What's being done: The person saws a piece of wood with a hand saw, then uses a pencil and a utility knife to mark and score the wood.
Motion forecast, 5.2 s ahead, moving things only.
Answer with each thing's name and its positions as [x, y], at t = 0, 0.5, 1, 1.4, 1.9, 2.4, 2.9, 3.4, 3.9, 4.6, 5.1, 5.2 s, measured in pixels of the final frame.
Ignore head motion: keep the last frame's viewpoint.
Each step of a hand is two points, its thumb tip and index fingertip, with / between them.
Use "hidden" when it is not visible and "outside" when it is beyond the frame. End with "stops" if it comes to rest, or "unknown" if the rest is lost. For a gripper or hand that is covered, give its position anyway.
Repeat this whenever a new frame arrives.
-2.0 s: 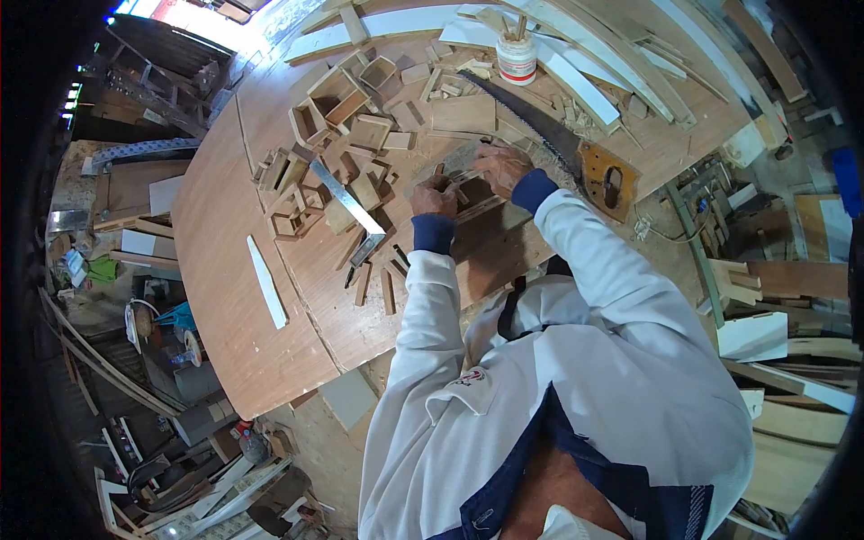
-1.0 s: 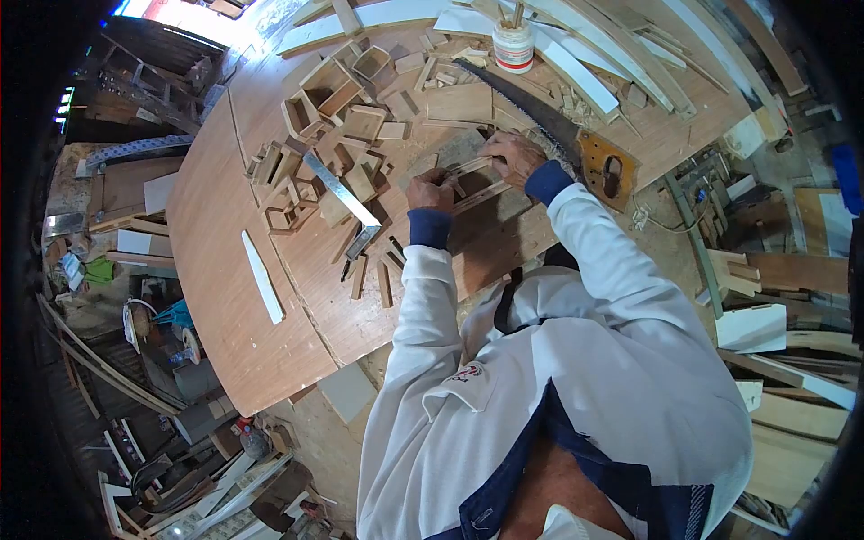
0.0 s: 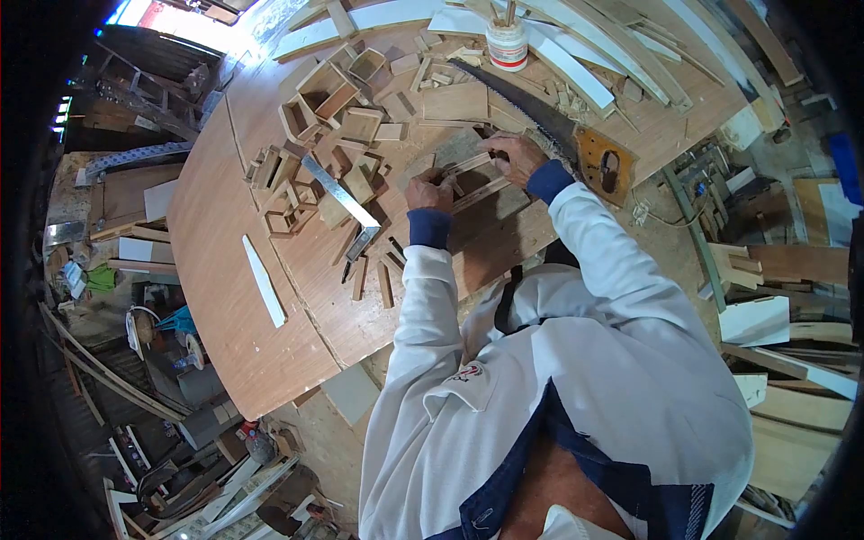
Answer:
small reddish wooden block: [444, 178] [444, 177] [445, 178] [446, 179] [448, 179] [447, 180] [445, 179] [436, 170] [433, 169] stops
left hand: [452, 178]/[442, 172] [452, 177]/[443, 171] [453, 178]/[444, 173] [452, 178]/[443, 172] [451, 181]/[448, 171] [450, 178]/[445, 171] [453, 176]/[445, 165] [451, 178]/[433, 166] [468, 160]/[445, 148] [480, 174]/[463, 154] [489, 195]/[479, 174] [489, 195]/[480, 177]
right hand: [496, 160]/[482, 144] [496, 160]/[484, 152] [498, 162]/[484, 154] [499, 162]/[484, 150] [497, 159]/[484, 155] [499, 158]/[484, 154] [501, 158]/[484, 152] [499, 166]/[483, 151] [481, 174]/[478, 159] [502, 159]/[506, 151] [500, 160]/[503, 159] [499, 160]/[501, 158]

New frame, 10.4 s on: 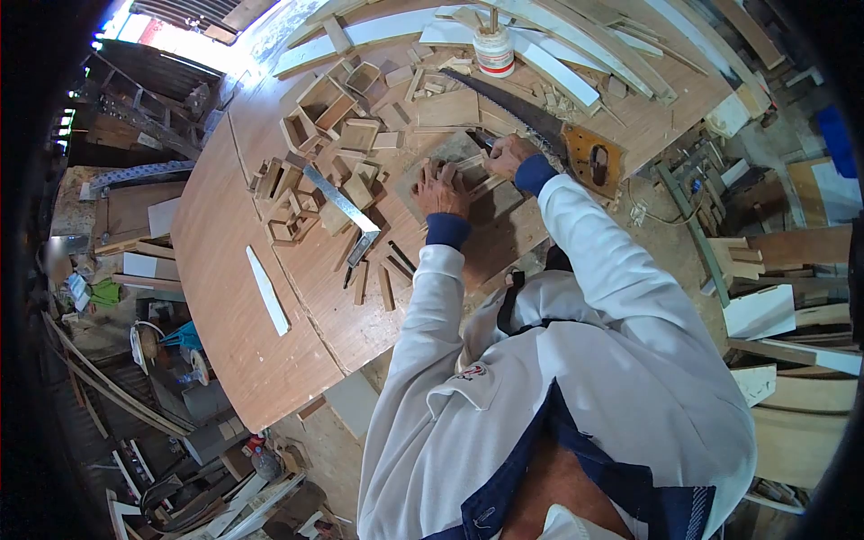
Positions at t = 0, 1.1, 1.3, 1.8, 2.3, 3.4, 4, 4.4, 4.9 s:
short wooden strip: [467, 163] [485, 172] [484, 172] [483, 171] [481, 171] [476, 171] [466, 173] [462, 169] [465, 179]
left hand: [459, 176]/[453, 166] [468, 185]/[470, 173] [469, 183]/[467, 167] [466, 183]/[467, 167] [463, 179]/[468, 167] [470, 207]/[467, 193] [469, 207]/[465, 192] [469, 206]/[465, 192] [466, 202]/[453, 190]
right hand: [487, 165]/[493, 161] [507, 166]/[502, 160] [505, 168]/[497, 161] [506, 170]/[500, 161] [504, 177]/[499, 162] [490, 172]/[487, 162] [483, 174]/[479, 166] [477, 173]/[476, 160] [487, 182]/[475, 162]

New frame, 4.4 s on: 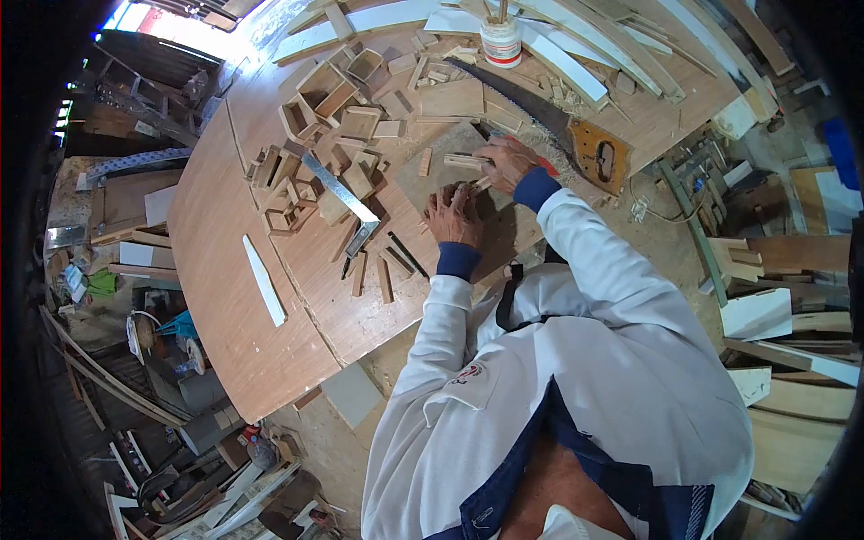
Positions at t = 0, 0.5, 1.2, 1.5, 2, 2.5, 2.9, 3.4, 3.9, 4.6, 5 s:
small reddish wooden block: [425, 161] [425, 161] [429, 160] [440, 165] [440, 167] [442, 166] [432, 162] [425, 161] stops
left hand: [472, 198]/[469, 184] [469, 194]/[456, 181] [460, 164]/[447, 161] [459, 165]/[448, 161] [458, 165]/[451, 161] [461, 166]/[450, 163] [456, 165]/[444, 161] [413, 193]/[406, 188] [471, 193]/[467, 181] [469, 193]/[455, 179] [473, 168]/[446, 155]
right hand: [481, 165]/[480, 152] [491, 174]/[479, 153] [497, 178]/[488, 155] [502, 178]/[495, 169] [501, 177]/[495, 168] [493, 176]/[494, 166] [484, 174]/[495, 165] stops

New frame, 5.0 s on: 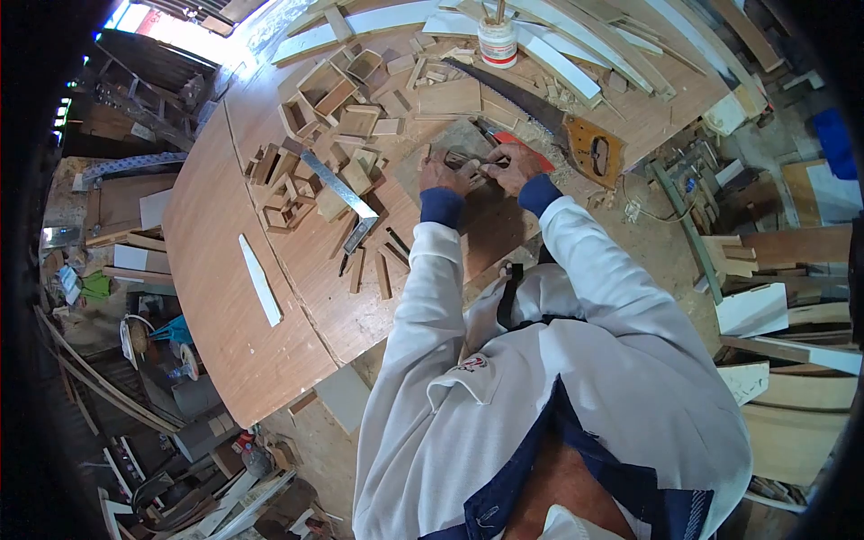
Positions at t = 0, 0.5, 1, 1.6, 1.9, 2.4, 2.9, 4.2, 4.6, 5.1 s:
short wooden strip: [463, 161] [471, 165] [471, 163] [474, 166] [467, 167] [473, 164] [470, 165] [487, 161] [483, 154] [444, 153]
red utility knife: [517, 147] [517, 147] [517, 147] [517, 147] [517, 147] [517, 147] [517, 147] [517, 147] [505, 127] [501, 133]
left hand: [472, 163]/[444, 151] [471, 163]/[445, 152] [473, 165]/[449, 154] [477, 167]/[450, 155] [469, 169]/[443, 160] [473, 162]/[455, 151] [463, 162]/[454, 154] [487, 165]/[478, 156] [484, 167]/[476, 150] [469, 158]/[466, 145]
right hand: [481, 168]/[491, 161] [508, 163]/[504, 153] [507, 168]/[498, 158] [507, 173]/[499, 159] [508, 173]/[498, 160] [510, 172]/[501, 158] [509, 173]/[501, 157] [501, 160]/[496, 148] [507, 136]/[504, 133] [507, 139]/[505, 129]

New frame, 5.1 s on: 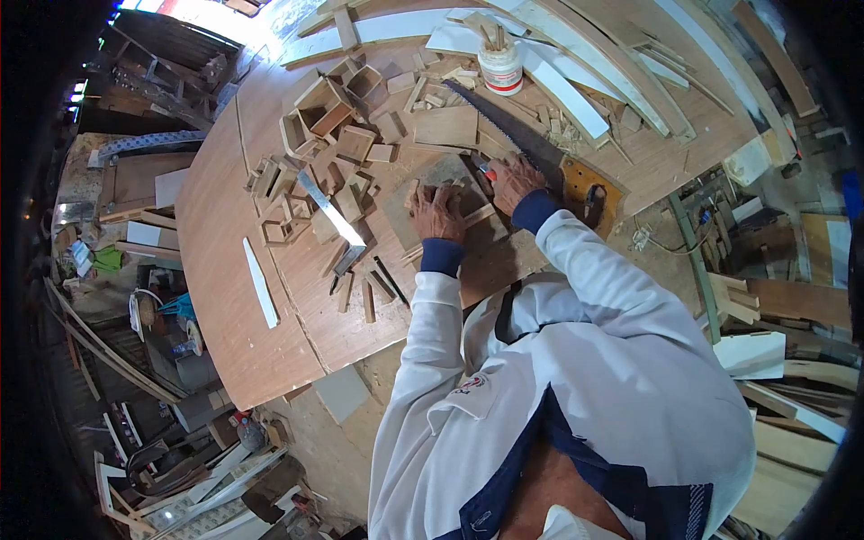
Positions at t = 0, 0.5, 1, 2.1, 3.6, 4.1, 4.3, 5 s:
short wooden strip: [429, 193] [431, 190] [434, 188] hidden hidden [476, 211] [483, 210] [483, 209]
red utility knife: [491, 174] [490, 172] [496, 180] [481, 180] [498, 176] [504, 174] [515, 179] [515, 179]
left hand: [455, 200]/[452, 186] [458, 193]/[452, 184] [461, 190]/[456, 183] [475, 194]/[460, 187] [457, 190]/[452, 182] [482, 217]/[480, 205] stops
right hand: [497, 180]/[497, 168] [497, 180]/[500, 167] [494, 193]/[501, 188] [485, 201]/[472, 176] [504, 184]/[502, 172] [508, 194]/[503, 179] [501, 216]/[494, 203] [500, 213]/[493, 201]

